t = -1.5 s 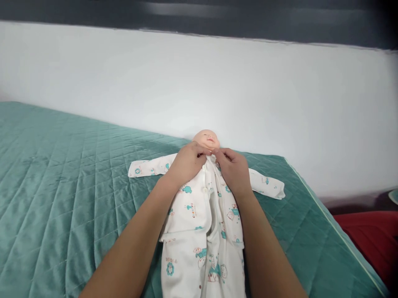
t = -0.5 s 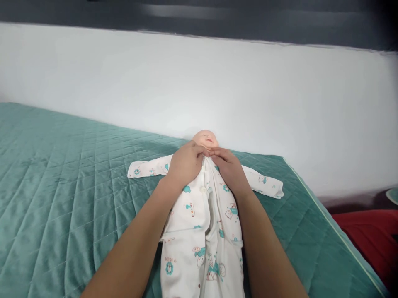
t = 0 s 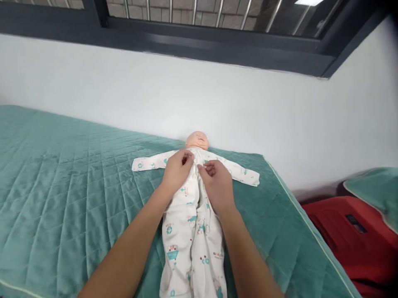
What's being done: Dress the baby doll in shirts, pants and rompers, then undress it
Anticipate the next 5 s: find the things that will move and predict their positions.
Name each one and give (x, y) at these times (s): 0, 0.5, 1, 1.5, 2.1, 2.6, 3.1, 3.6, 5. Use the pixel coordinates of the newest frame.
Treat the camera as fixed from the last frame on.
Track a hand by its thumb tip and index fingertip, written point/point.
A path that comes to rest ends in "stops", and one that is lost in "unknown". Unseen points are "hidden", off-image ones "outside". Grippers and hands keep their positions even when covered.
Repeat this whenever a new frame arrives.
left hand: (193, 157)/(195, 157) (200, 160)/(198, 164) (200, 159)/(198, 164) (199, 162)/(196, 163) (197, 163)/(197, 161) (196, 164)/(195, 163) (196, 181)/(194, 182) (204, 176)/(202, 178) (195, 184)/(198, 182)
right hand: (204, 165)/(206, 166) (204, 164)/(204, 167) (201, 162)/(200, 162) (197, 165)/(200, 163) (195, 171)/(196, 162) (199, 179)/(209, 184) (203, 175)/(207, 185) (205, 173)/(207, 184) (205, 171)/(205, 180)

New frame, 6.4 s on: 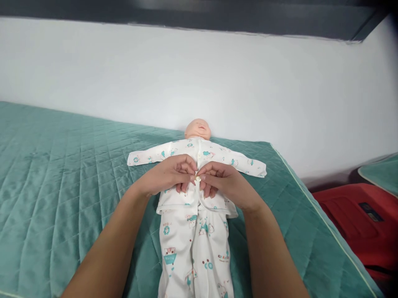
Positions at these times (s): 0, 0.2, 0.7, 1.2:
left hand: (197, 179)/(196, 173) (198, 185)/(197, 177) (198, 175)/(196, 178) (183, 150)/(184, 153)
right hand: (200, 175)/(200, 177) (201, 174)/(201, 176) (202, 172)/(200, 176) (223, 156)/(223, 154)

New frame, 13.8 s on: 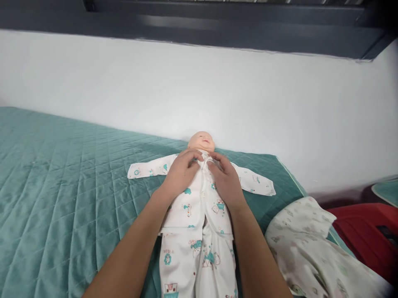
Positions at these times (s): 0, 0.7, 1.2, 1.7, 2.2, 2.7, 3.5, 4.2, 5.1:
white printed baby shirt: (200, 190) (199, 192) (199, 190) (199, 195) (200, 196) (236, 194) (237, 202) (163, 190) (161, 192)
left hand: (195, 164)/(205, 162) (206, 171)/(207, 174) (189, 151)/(191, 154) (209, 188)/(209, 189) (205, 186)/(199, 191) (160, 151)/(161, 155) (167, 161)/(167, 152) (160, 157)/(160, 152) (160, 159)/(160, 154)
right hand: (210, 161)/(209, 153) (210, 163)/(207, 172) (233, 155)/(221, 150) (209, 166)/(203, 177) (203, 176)/(209, 195) (249, 158)/(240, 160) (238, 166)/(232, 160) (229, 168)/(221, 162) (164, 165)/(160, 158)

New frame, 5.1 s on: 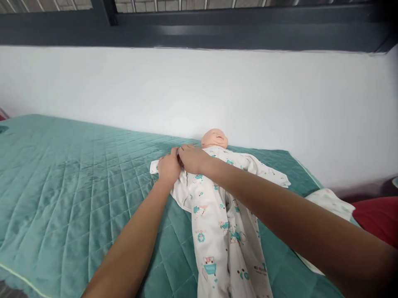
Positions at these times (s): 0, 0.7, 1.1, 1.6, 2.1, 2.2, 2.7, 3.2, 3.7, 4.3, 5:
white printed baby shirt: (181, 187) (183, 187) (187, 185) (187, 185) (185, 189) (186, 189) (187, 188) (259, 192) (256, 191) (253, 192) (249, 188)
baby doll in printed pants: (220, 205) (223, 207) (234, 210) (234, 212) (227, 211) (229, 213) (224, 210) (228, 212) (217, 211) (212, 212) (203, 205)
left hand: (179, 156)/(178, 151) (179, 159)/(180, 150) (174, 160)/(179, 155) (173, 163)/(175, 156) (174, 163)/(177, 155) (173, 163)/(176, 156) (177, 166)/(185, 150) (256, 170)/(253, 170) (251, 170)/(248, 161) (249, 170)/(249, 167) (242, 157)/(243, 153)
right hand: (184, 161)/(179, 155) (186, 164)/(183, 158) (199, 159)/(195, 155) (198, 158)/(195, 154) (190, 161)/(188, 155) (198, 154)/(196, 152) (254, 166)/(247, 158) (264, 165)/(260, 160) (271, 167)/(263, 164) (264, 167)/(260, 166) (271, 167)/(262, 162)

